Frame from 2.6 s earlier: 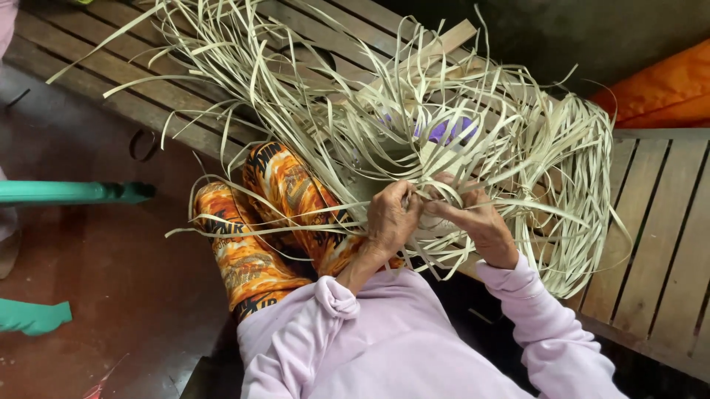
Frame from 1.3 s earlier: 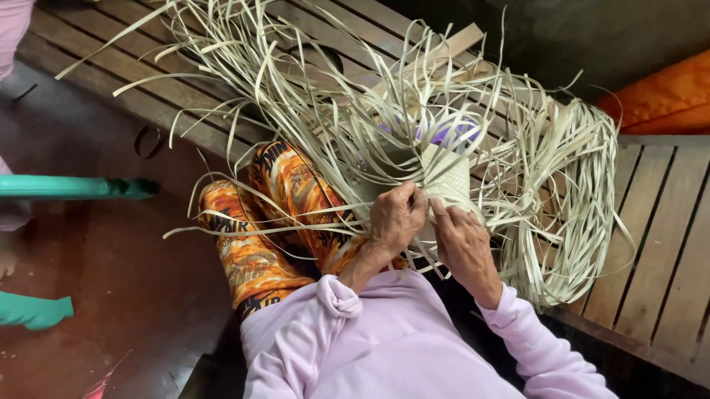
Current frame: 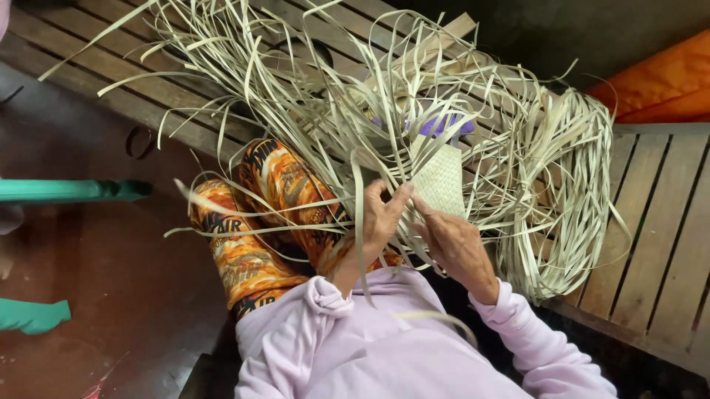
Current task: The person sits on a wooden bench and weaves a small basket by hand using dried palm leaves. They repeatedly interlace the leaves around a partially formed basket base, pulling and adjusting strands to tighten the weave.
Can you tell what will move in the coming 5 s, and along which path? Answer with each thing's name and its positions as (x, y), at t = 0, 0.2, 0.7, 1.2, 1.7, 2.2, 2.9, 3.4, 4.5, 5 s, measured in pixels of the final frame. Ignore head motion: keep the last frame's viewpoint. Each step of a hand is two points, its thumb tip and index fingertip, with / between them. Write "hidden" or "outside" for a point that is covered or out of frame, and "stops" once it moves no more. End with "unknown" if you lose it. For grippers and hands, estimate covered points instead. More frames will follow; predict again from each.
left hand: (413, 189)/(399, 187) (411, 186)/(407, 183) (411, 183)/(406, 194) (411, 178)/(392, 193) (435, 197)/(433, 187) (395, 186)/(390, 190) (391, 196)/(390, 203) (390, 204)/(396, 202) stops
right hand: (419, 227)/(414, 199) (426, 205)/(419, 183) (411, 199)/(423, 192) (610, 229)/(578, 215) (461, 201)/(454, 211) (607, 151)/(572, 98) (411, 193)/(407, 171) (404, 207)/(398, 206) (407, 215)/(400, 214) (410, 214)/(401, 212)

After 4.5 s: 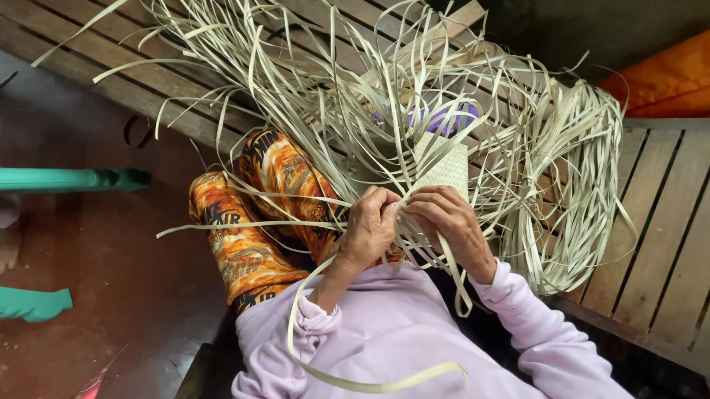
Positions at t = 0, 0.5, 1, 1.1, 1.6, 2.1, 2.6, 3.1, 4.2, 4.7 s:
left hand: (397, 202)/(400, 203) (395, 201)/(403, 201) (406, 195)/(406, 202) (401, 194)/(404, 201) (403, 198)/(407, 206) (404, 201)/(403, 201) (405, 189)/(404, 195) (411, 194)/(411, 198) (410, 196)/(411, 198) (410, 188)/(410, 192)
right hand: (411, 212)/(404, 211) (414, 212)/(405, 210) (412, 213)/(404, 210) (416, 215)/(408, 211) (417, 219)/(412, 223) (417, 190)/(413, 193) (416, 215)/(413, 211) (418, 213)/(424, 210) (416, 188)/(418, 178) (428, 216)/(431, 215)

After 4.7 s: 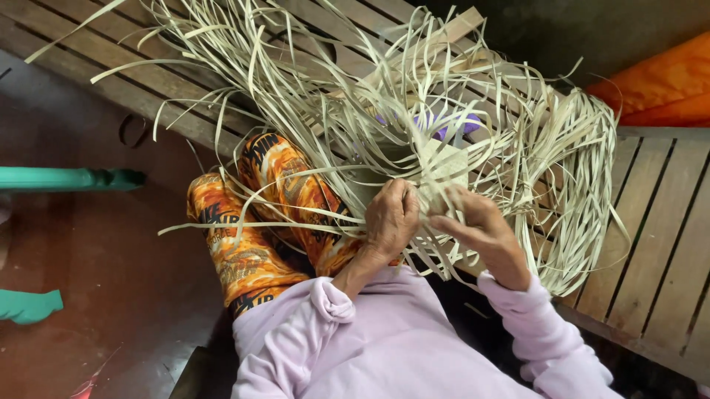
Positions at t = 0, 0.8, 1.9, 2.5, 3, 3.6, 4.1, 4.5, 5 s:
right hand: (428, 220)/(431, 219) (416, 213)/(421, 214) (422, 193)/(428, 191) (450, 202)/(463, 193) (444, 190)/(462, 189) (418, 189)/(410, 183) (415, 195)/(417, 188) (416, 222)/(417, 220) (375, 256)/(378, 261)

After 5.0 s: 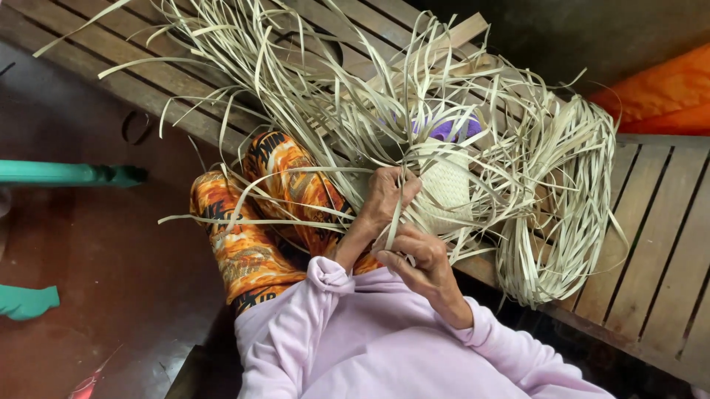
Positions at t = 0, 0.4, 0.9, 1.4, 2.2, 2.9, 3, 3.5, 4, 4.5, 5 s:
left hand: (423, 183)/(420, 191) (418, 181)/(412, 193) (409, 190)/(399, 202) (389, 193)/(383, 198) (398, 186)/(396, 197) (407, 200)/(405, 203) (407, 201)/(402, 204) (405, 202)/(405, 206) (401, 203)/(401, 206) (400, 202)/(406, 201) (406, 196)/(408, 192)
right hand: (379, 255)/(383, 259) (368, 275)/(367, 278) (348, 350)/(339, 349) (417, 287)/(403, 289) (544, 227)/(512, 227) (421, 196)/(422, 202) (422, 191)/(419, 199) (432, 190)/(429, 193) (426, 191)/(426, 185) (406, 209)/(406, 201) (417, 210)/(420, 216)

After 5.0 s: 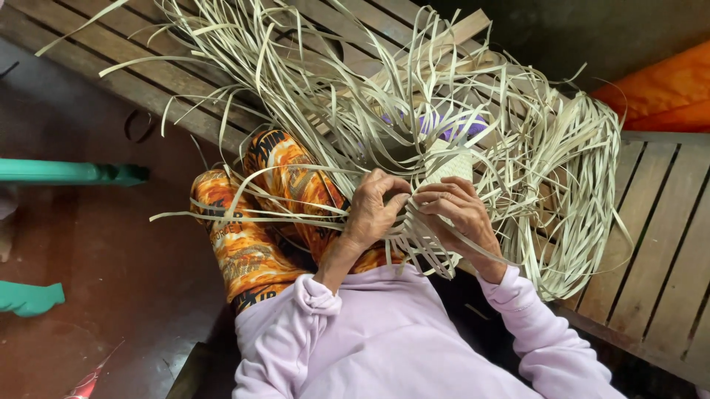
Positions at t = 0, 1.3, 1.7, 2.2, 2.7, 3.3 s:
left hand: (407, 195)/(409, 191) (417, 201)/(416, 201) (413, 198)/(410, 201) (411, 185)/(413, 189) (421, 193)/(418, 192) (426, 189)/(418, 194)
right hand: (417, 209)/(420, 215) (422, 199)/(421, 208) (422, 193)/(421, 182) (423, 205)/(424, 200) (429, 207)/(433, 209) (439, 185)/(432, 181)

